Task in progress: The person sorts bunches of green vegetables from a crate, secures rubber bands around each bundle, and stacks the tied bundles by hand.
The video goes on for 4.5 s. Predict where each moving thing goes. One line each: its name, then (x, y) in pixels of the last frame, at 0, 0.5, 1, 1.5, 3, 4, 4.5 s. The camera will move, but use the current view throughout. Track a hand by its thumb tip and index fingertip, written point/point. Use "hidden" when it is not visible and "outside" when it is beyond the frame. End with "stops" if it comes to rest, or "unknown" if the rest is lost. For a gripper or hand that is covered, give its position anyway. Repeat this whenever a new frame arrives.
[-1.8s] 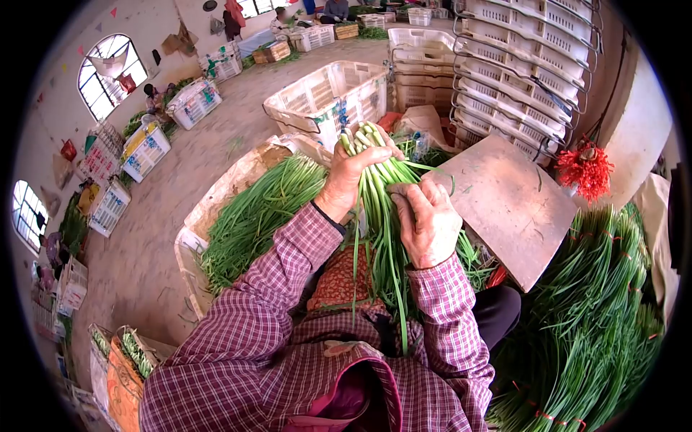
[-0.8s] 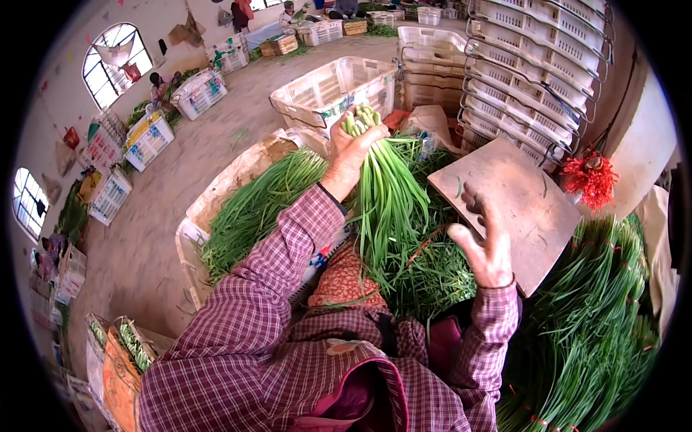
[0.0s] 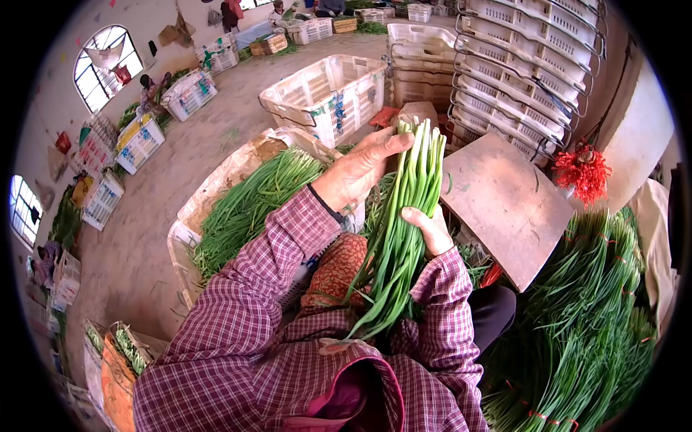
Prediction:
bunch of trimmed green stalks: (409, 214) (397, 209) (402, 154) (358, 241) (353, 265) stops
left hand: (410, 135)/(426, 130) (427, 143)/(419, 127) (448, 93)/(443, 72) (417, 297)/(423, 291) (399, 329)/(398, 324) (402, 332)/(418, 325) (401, 346)/(413, 337)
right hand: (403, 211)/(402, 190) (389, 198)/(390, 184) (375, 224)/(385, 204) (433, 280)/(436, 267) (374, 226)/(373, 229) (366, 206)/(367, 212) (337, 192)/(343, 187)

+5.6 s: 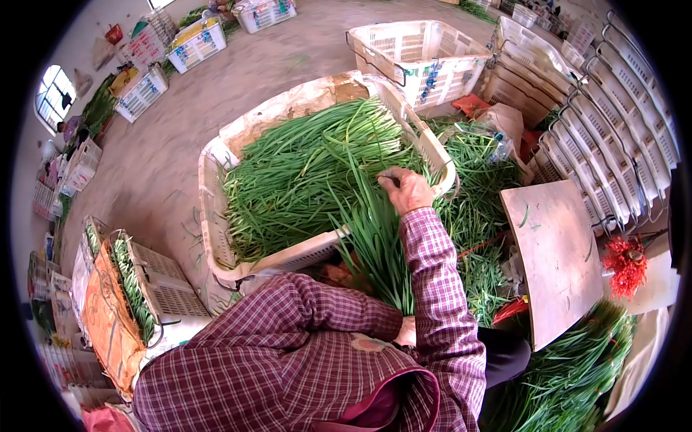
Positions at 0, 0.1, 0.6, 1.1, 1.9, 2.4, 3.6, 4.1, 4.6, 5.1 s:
bunch of trimmed green stalks: (385, 251) (381, 250) (383, 255) (400, 254) (400, 249) (519, 271) (521, 350) (521, 349) (529, 357) (647, 299)
red tie band: (479, 247) (479, 247) (479, 247) (479, 247) (479, 247) hidden (486, 246) (483, 243) (537, 205) (576, 248)
left hand: (431, 326)/(436, 330) (433, 320)/(437, 329) (419, 329)/(422, 336) (410, 353)/(408, 348) (447, 331)/(455, 327) (608, 298)/(630, 277) (475, 252)/(470, 245) (475, 247)/(471, 244) (527, 217)/(524, 220) (568, 255)/(561, 257)
right hand: (383, 181)/(384, 175) (377, 182)/(378, 175) (384, 177)/(387, 168) (447, 181)/(450, 171) (525, 200)/(546, 186) (520, 322)/(595, 222) (568, 354)/(580, 323) (567, 353)/(578, 321) (573, 365)/(587, 336) (640, 299)/(660, 291)

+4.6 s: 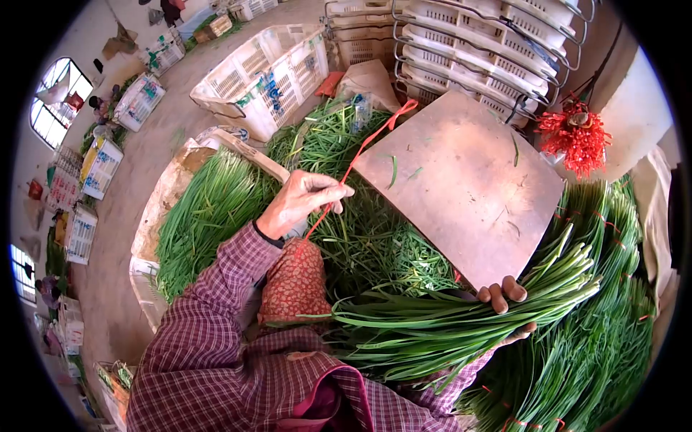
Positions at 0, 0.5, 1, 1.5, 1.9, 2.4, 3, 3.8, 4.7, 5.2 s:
bunch of trimmed green stalks: (481, 322) (618, 168) (497, 190) (504, 197) (483, 184) (501, 196) stops
red tie band: (350, 168) (473, 168) (460, 190) (446, 212) (435, 228) (435, 228) (435, 228) (435, 228) (435, 228) hidden
bunch of long leafy green stalks: hidden hidden hidden hidden hidden (171, 212) (188, 201) (196, 198) (172, 197) (166, 200)
left hand: (342, 192)/(350, 194) (469, 181)/(462, 188) (462, 201)/(458, 205) (456, 201)/(467, 155) (291, 225)/(289, 203) (190, 194)/(187, 188) (214, 169)/(207, 174) (217, 179)/(211, 176) (179, 190)/(175, 182) (172, 196)/(167, 186)
right hand: (530, 329)/(537, 279) (604, 189)/(636, 154) (465, 175)/(476, 137) (459, 205)/(477, 161) (455, 186)/(459, 145) (221, 237)/(228, 224) (219, 235)/(225, 228) (222, 232)/(225, 227) (198, 191)/(211, 163) (186, 206)/(193, 163)

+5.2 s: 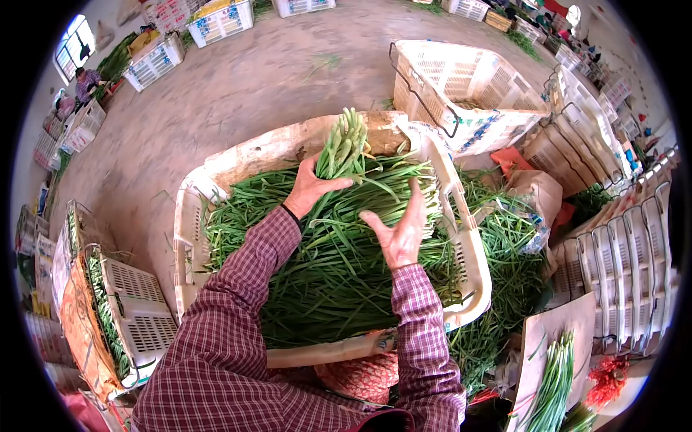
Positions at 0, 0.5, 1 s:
bunch of long leafy green stalks: (332, 175) (360, 212) (530, 308)
left hand: (350, 183)/(348, 156) (368, 236)/(366, 193) (311, 245)/(312, 209)
right hand: (361, 217)/(420, 179) (367, 194)/(388, 177) (642, 334)/(653, 307)

